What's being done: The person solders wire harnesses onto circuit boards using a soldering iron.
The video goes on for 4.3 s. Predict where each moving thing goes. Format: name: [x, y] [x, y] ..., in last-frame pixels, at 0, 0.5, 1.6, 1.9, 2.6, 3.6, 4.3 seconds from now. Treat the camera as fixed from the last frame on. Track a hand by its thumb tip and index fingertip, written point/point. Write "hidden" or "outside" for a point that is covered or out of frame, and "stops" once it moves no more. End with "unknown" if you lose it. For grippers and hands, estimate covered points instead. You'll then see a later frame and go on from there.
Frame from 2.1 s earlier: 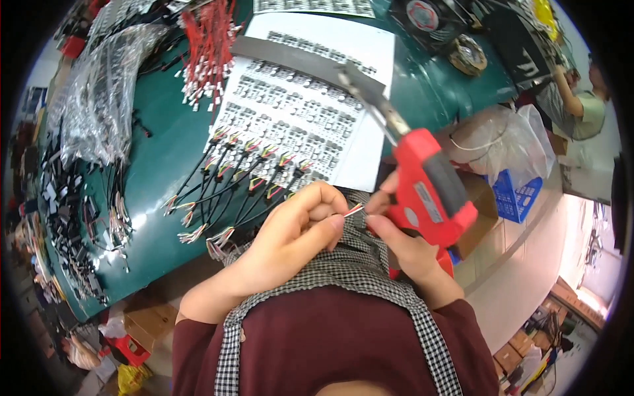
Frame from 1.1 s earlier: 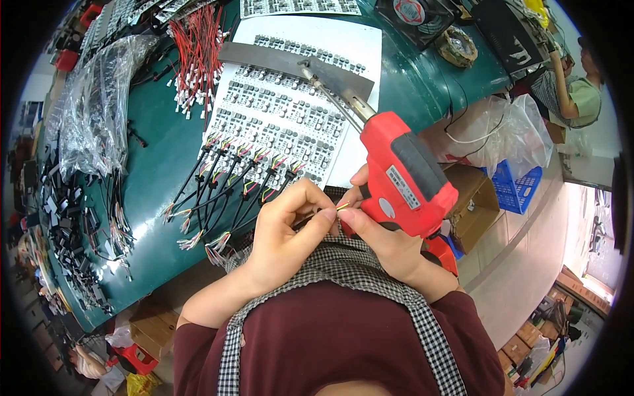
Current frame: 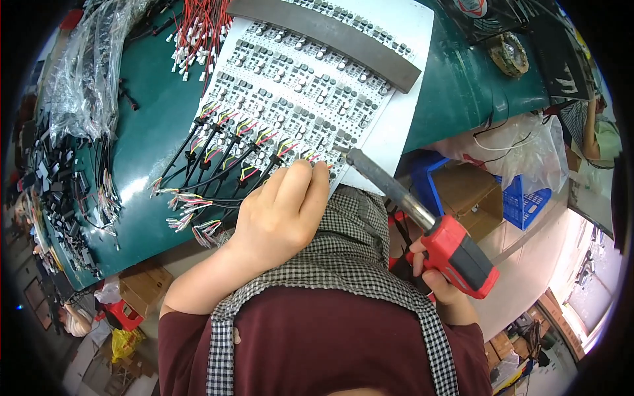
red soldering gun: [446, 241] [434, 242] [440, 242] [433, 243] [438, 249] [438, 253] [432, 256]
right hand: [404, 272]/[418, 234] [404, 276]/[421, 225] [410, 277]/[422, 233] [406, 278]/[415, 240] [403, 285]/[417, 244] [404, 287]/[422, 237] [398, 288]/[419, 240]

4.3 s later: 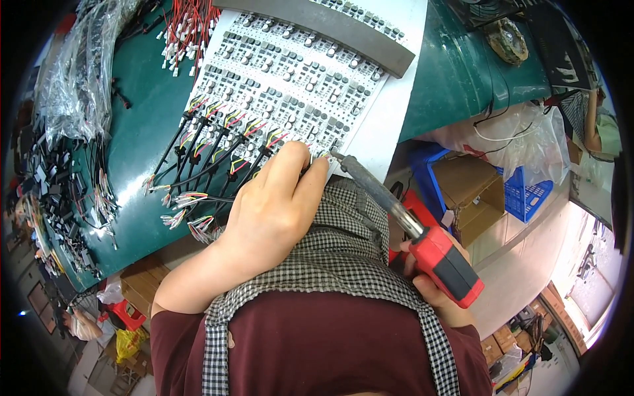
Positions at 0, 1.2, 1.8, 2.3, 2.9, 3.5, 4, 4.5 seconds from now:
red soldering gun: [433, 249] [440, 246] [434, 245] [429, 244] [452, 240] [470, 207] [472, 220] [481, 204]
black cable with coloured wire ends: [227, 201] [224, 201] [230, 202] [231, 204] [225, 200] [301, 212] [301, 212] hidden
black cable with coloured wire ends: hidden hidden hidden hidden hidden hidden [97, 155] [233, 169]
left hand: [307, 179]/[322, 158] [305, 185]/[318, 159] [308, 187]/[322, 162] [309, 189]/[320, 162] [321, 189]/[325, 161] [115, 145]/[106, 134] [89, 156]/[86, 150] [225, 189]/[230, 153]
right hand: [398, 283]/[419, 233] [403, 280]/[422, 234] [405, 278]/[421, 229] [401, 279]/[417, 227] [428, 279]/[422, 235] [443, 249]/[447, 209] [436, 261]/[439, 212] [409, 246]/[443, 183]

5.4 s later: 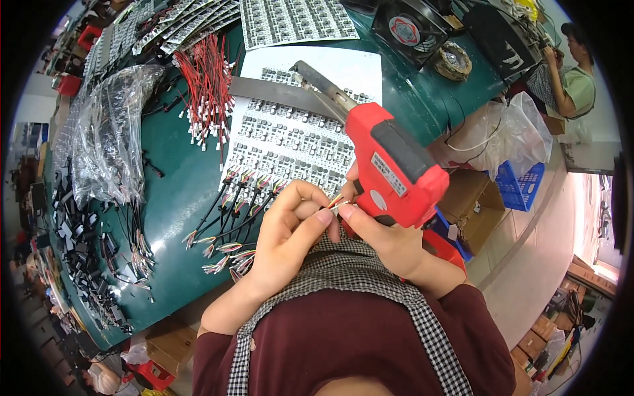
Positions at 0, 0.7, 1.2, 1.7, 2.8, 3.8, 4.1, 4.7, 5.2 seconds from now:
red soldering gun: [379, 144] [391, 137] [354, 116] [367, 141] [371, 174] [363, 182] [380, 185] [360, 187] [380, 189]
black cable with coloured wire ends: [319, 212] [202, 170] [189, 197] [189, 195] [194, 201] [195, 205] [195, 203] [195, 205] [189, 205]
left hand: [329, 216]/[326, 203] [197, 177]/[190, 161] [240, 164]/[239, 150] [237, 165]/[234, 148] [242, 166]/[240, 151] stops
right hand: [342, 212]/[348, 167] [377, 189]/[374, 145] [360, 155]/[348, 129] [354, 185]/[354, 170] [352, 229]/[354, 178] [348, 233]/[352, 178] [361, 241]/[358, 191] [350, 237]/[353, 181] [357, 241]/[361, 186]

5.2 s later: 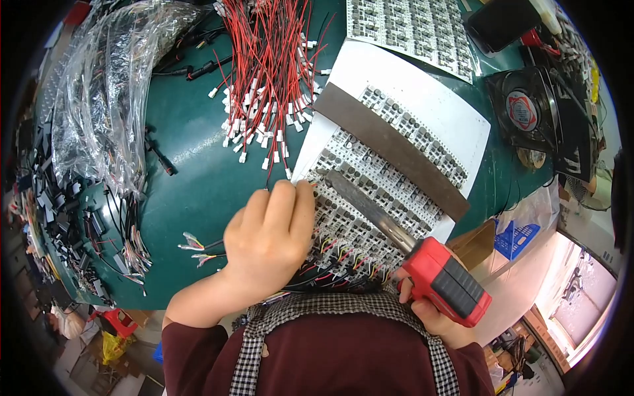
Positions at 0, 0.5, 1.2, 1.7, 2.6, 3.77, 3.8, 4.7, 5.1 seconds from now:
red soldering gun: [431, 263] [433, 260] [432, 259] [452, 293] [435, 277] [423, 272] [424, 273] [422, 274] [413, 274]
black cable with coloured wire ends: [220, 244] [205, 203] [211, 212] [210, 213] [218, 230] [213, 220] [213, 220] [219, 231] [219, 230]
right hand: [393, 303]/[414, 252] [391, 300]/[413, 249] [393, 298]/[413, 253] [402, 324]/[432, 274] [394, 309]/[417, 264] [384, 305]/[411, 259] [384, 305]/[412, 260] [388, 308]/[413, 258] [389, 297]/[404, 272]

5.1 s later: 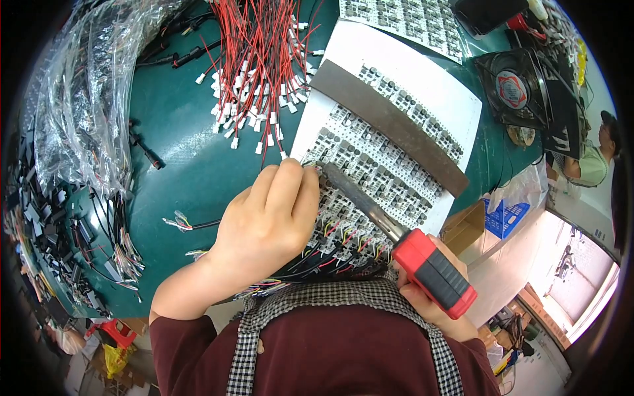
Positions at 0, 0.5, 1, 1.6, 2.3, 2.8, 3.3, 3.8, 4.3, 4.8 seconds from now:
red soldering gun: [416, 254] [423, 255] [434, 261] [431, 252] [427, 246] [428, 245] [436, 247] [459, 264] [466, 269] [474, 247]
black cable with coloured wire ends: [214, 224] [214, 223] [214, 224] [222, 228] [223, 222] [221, 219] [221, 218] [219, 229] [298, 173] [298, 173]
left hand: [294, 192]/[303, 170] [292, 195]/[303, 170] [295, 189]/[302, 170] [308, 177]/[306, 174] [311, 173]/[302, 173] [303, 174]/[301, 171] [304, 175]/[301, 171] [308, 163]/[297, 164] [286, 183]/[281, 160] [133, 193]/[123, 182]
right hand: [395, 279]/[407, 252] [393, 292]/[417, 238] [394, 298]/[422, 246] [397, 286]/[415, 241] [395, 286]/[408, 242] [397, 283]/[405, 247] [399, 284]/[411, 243] [442, 304]/[436, 250] [444, 303]/[439, 263] [461, 276]/[454, 242]

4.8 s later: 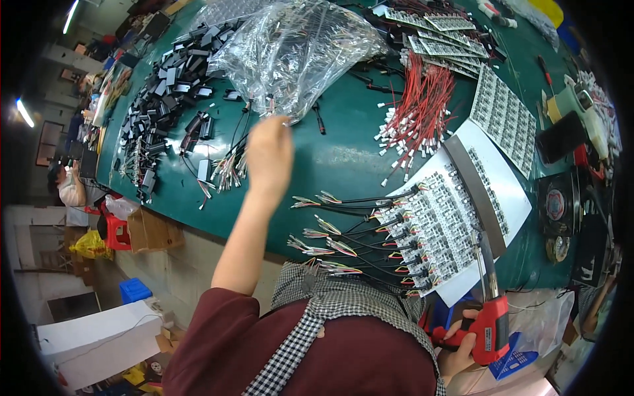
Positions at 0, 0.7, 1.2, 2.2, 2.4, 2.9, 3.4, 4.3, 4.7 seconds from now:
red soldering gun: [492, 315] [506, 298] [504, 271] [495, 278] [482, 283] [467, 300] [467, 306] [466, 296] [464, 297]
black cable with coloured wire ends: hidden [400, 238] [430, 281] [357, 180] [354, 183] [356, 181] [356, 182] [349, 187] [350, 188]
left hand: [287, 133]/[287, 120] [391, 247]/[408, 232] [428, 291]/[436, 279] [409, 200]/[421, 194] [407, 202]/[418, 197] [405, 207]/[418, 199] [401, 213]/[419, 199] stops
right hand: [474, 333]/[477, 310] [452, 314]/[475, 294] [457, 291]/[475, 269] [472, 303]/[480, 273] [455, 306]/[471, 270] [431, 320]/[449, 293] [427, 325]/[445, 299] [433, 317]/[451, 291] [429, 319]/[452, 288]

